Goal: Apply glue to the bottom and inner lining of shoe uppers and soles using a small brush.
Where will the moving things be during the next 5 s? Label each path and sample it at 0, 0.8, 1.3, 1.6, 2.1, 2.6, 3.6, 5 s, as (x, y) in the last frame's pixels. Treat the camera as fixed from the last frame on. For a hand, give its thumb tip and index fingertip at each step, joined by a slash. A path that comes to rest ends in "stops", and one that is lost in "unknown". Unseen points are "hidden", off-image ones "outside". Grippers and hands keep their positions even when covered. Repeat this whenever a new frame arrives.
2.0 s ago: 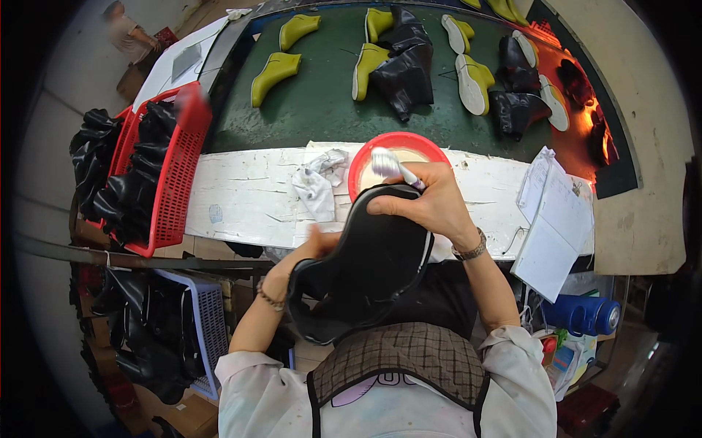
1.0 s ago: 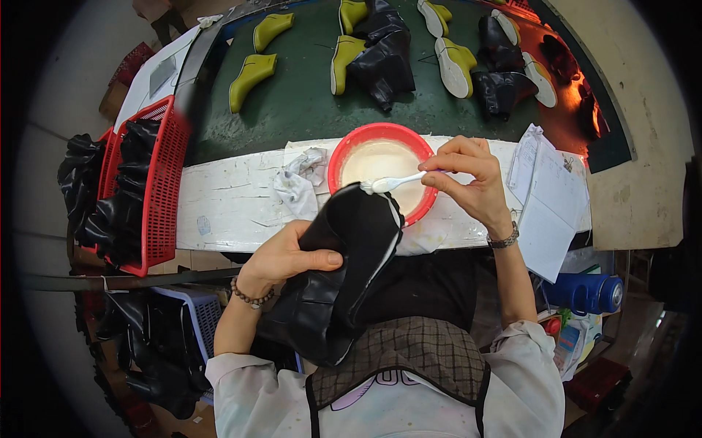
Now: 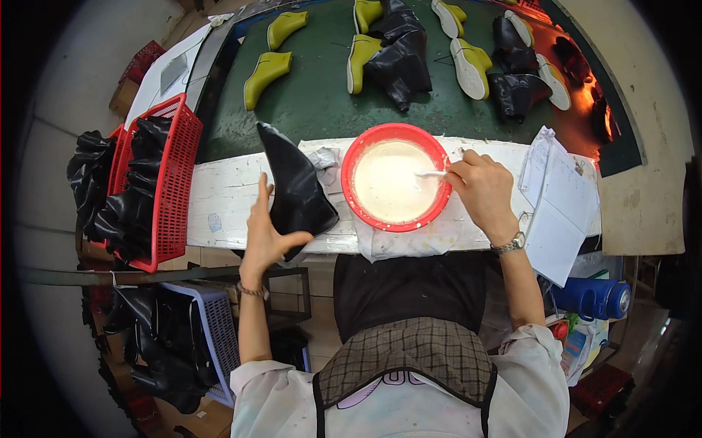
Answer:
white and purple toothbrush: (437, 174) (429, 185) (428, 169) (431, 189) (426, 203) (416, 223) (437, 183) (463, 125)
black leather boot upper: (296, 195) (334, 175) (339, 167) (338, 155) (306, 132) (317, 129) (325, 239) (282, 162)
left hand: (315, 239)/(261, 173) (340, 241)/(300, 188) (352, 249)/(302, 189) (348, 235)/(295, 179) (334, 199)/(278, 167) (338, 189)/(290, 156) (260, 271)/(278, 220) (244, 201)/(282, 181)
right hand: (447, 179)/(452, 174) (441, 193)/(443, 182) (442, 177)/(449, 160) (446, 192)/(452, 175) (442, 209)/(448, 190) (434, 226)/(437, 211) (443, 188)/(442, 175) (464, 135)/(459, 139)

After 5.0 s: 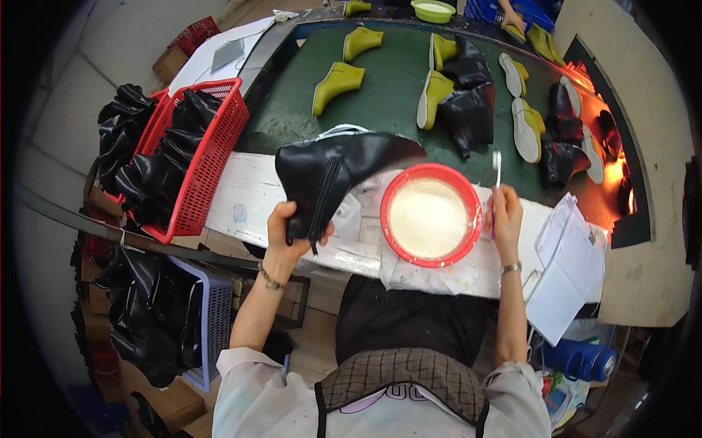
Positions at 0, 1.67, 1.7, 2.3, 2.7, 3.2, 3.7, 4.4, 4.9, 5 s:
white and purple toothbrush: (498, 178) (492, 187) (484, 195) (474, 225) (466, 231) (451, 245) (466, 225) (464, 233) (493, 194) (480, 205)
black leather boot upper: (331, 175) (433, 80) stops
black leather boot upper: hidden (294, 192) (304, 201) (318, 214) (373, 285) (375, 230) (341, 207) (371, 191) (410, 209) (404, 197)
left hand: (282, 201)/(323, 192) (253, 190)/(254, 168) (277, 201)/(280, 179) (313, 199)/(305, 178) (381, 273)/(385, 261) (367, 211)/(368, 205) (339, 264)/(319, 191) (330, 259)/(337, 198) (375, 270)/(367, 220) (372, 262)/(358, 205)
right hand: (497, 188)/(491, 191) (494, 202)/(493, 196) (494, 204)/(493, 196) (488, 234)/(490, 230) (478, 236)/(480, 225) (460, 250)/(465, 237) (478, 227)/(482, 220) (472, 243)/(476, 232) (500, 207)/(504, 197) (489, 217)/(494, 203)

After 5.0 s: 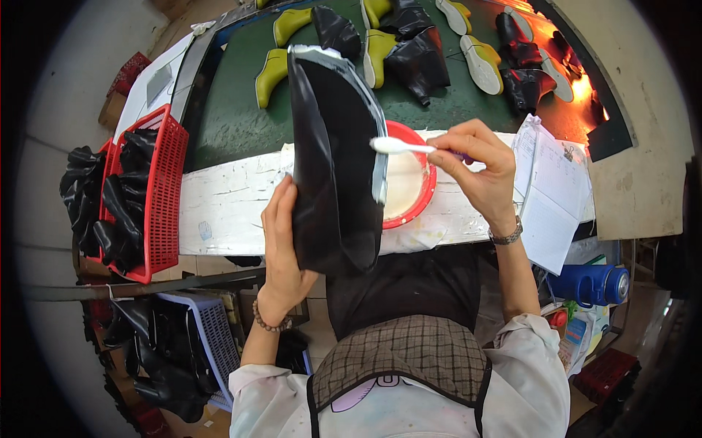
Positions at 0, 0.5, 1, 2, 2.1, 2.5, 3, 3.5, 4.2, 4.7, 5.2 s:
white and purple toothbrush: (419, 148) (398, 214) (415, 169) (403, 171) (400, 172) (449, 191) (417, 179) (360, 207) (429, 148) (444, 95) (464, 125)
black leather boot upper: (336, 164) (315, 135) (306, 210) (354, 238) (360, 238) (328, 226) (371, 249) (412, 276) (351, 225) (313, 195) (337, 93)
left hand: (327, 239)/(287, 187) (310, 199)/(269, 153) (275, 252)/(275, 238) (306, 267)/(308, 224) (312, 267)/(316, 223) (284, 259)/(288, 216) (315, 274)/(330, 230) (344, 303)/(371, 274) (305, 272)/(323, 236) (292, 260)/(310, 218) (305, 102)/(306, 116)
right hand: (433, 158)/(434, 142) (412, 219)/(412, 206) (429, 170)/(432, 164) (416, 176)/(415, 163) (416, 175)/(415, 162) (451, 193)/(453, 178) (429, 186)/(426, 168) (386, 204)/(380, 190) (437, 148)/(434, 134) (449, 110)/(441, 107) (466, 138)/(462, 136)

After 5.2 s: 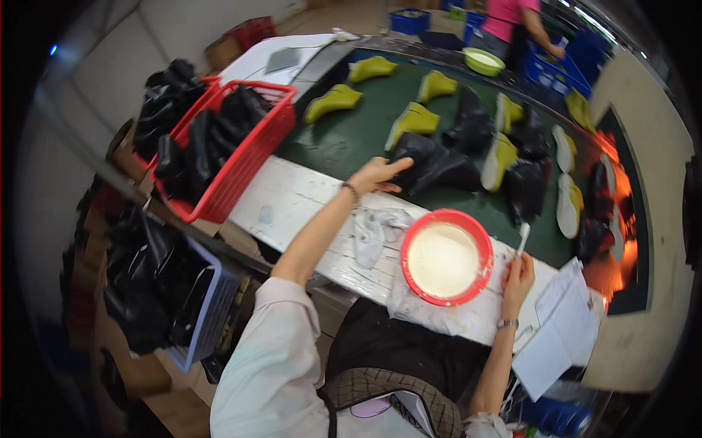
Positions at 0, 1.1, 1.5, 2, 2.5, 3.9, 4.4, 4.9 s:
white and purple toothbrush: (521, 245) (516, 245) (483, 272) (488, 269) (496, 273) (402, 275) (392, 311) (483, 258)
black leather boot upper: (434, 166) (481, 189) stops
black leather boot upper: hidden (330, 225) (340, 229) (336, 229) (381, 276) (407, 224) (417, 214) (383, 221)
left hand: (410, 162)/(402, 173) (311, 217)/(315, 201) (362, 228)/(340, 177) (354, 225)/(342, 167) (388, 268)/(395, 259) (376, 214)/(393, 169) (393, 294)/(398, 197) (380, 282)/(350, 208)
right hand: (517, 257)/(515, 253) (513, 259)/(511, 255) (490, 278)/(494, 273) (494, 281)/(498, 277) (501, 279)/(505, 271) (387, 276)/(403, 249) (398, 295)/(399, 279) (484, 274)/(490, 262)

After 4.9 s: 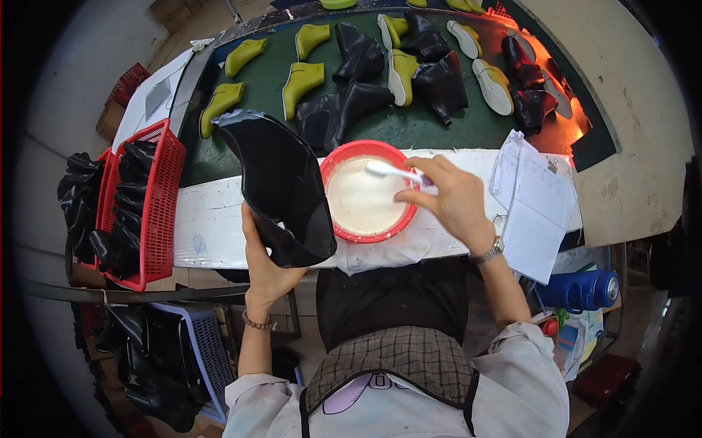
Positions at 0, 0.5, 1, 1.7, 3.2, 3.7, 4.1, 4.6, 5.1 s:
white and purple toothbrush: (404, 174) (402, 171) (397, 142) (385, 114) (455, 198) (400, 192) (401, 198) (398, 175) (389, 232)
black leather boot upper: (282, 192) (313, 193) (349, 222) (372, 228) (324, 206) (319, 186) (325, 185) (325, 184) (299, 162)
left hand: (315, 249)/(244, 197) (312, 253)/(281, 196) (331, 286)/(325, 235) (316, 278)/(364, 250) (323, 281)/(285, 205) (313, 252)/(284, 188) (319, 254)/(294, 190) (325, 254)/(287, 191) (311, 229)/(257, 173)
right hand: (413, 190)/(413, 175) (413, 181)/(415, 175) (409, 146)/(414, 140) (375, 168)/(393, 97) (453, 207)/(454, 193) (410, 193)/(414, 188) (417, 199)/(417, 190) (411, 178)/(413, 165) (404, 233)/(404, 218)

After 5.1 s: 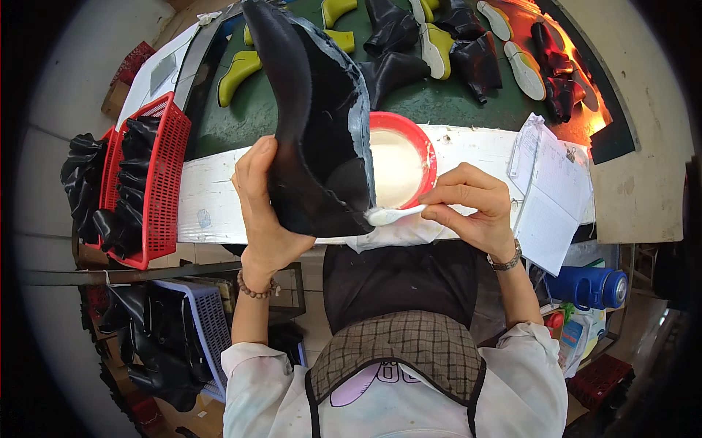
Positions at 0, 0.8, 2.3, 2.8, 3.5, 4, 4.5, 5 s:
white and purple toothbrush: (410, 211) (424, 157) (358, 157) (477, 131) (471, 152) (476, 161) (423, 164) (445, 164)
black leather boot upper: (316, 131) (295, 215) (367, 235) (270, 104) (295, 56) stops
black leather boot upper: hidden hidden hidden hidden hidden (107, 191) (264, 177) (273, 184)
left hand: (325, 204)/(268, 142) (245, 278)/(253, 223) (285, 275)/(339, 218) (263, 129)/(257, 98) (154, 119)/(155, 105) (100, 215)/(91, 204) (257, 178)/(242, 168) (264, 188)/(262, 176)
right hand: (426, 213)/(427, 197) (435, 159)/(438, 152) (382, 153)/(380, 142) (465, 143)/(464, 141) (473, 162)/(474, 142) (474, 169)/(476, 154) (439, 166)/(436, 158) (456, 172)/(455, 161)

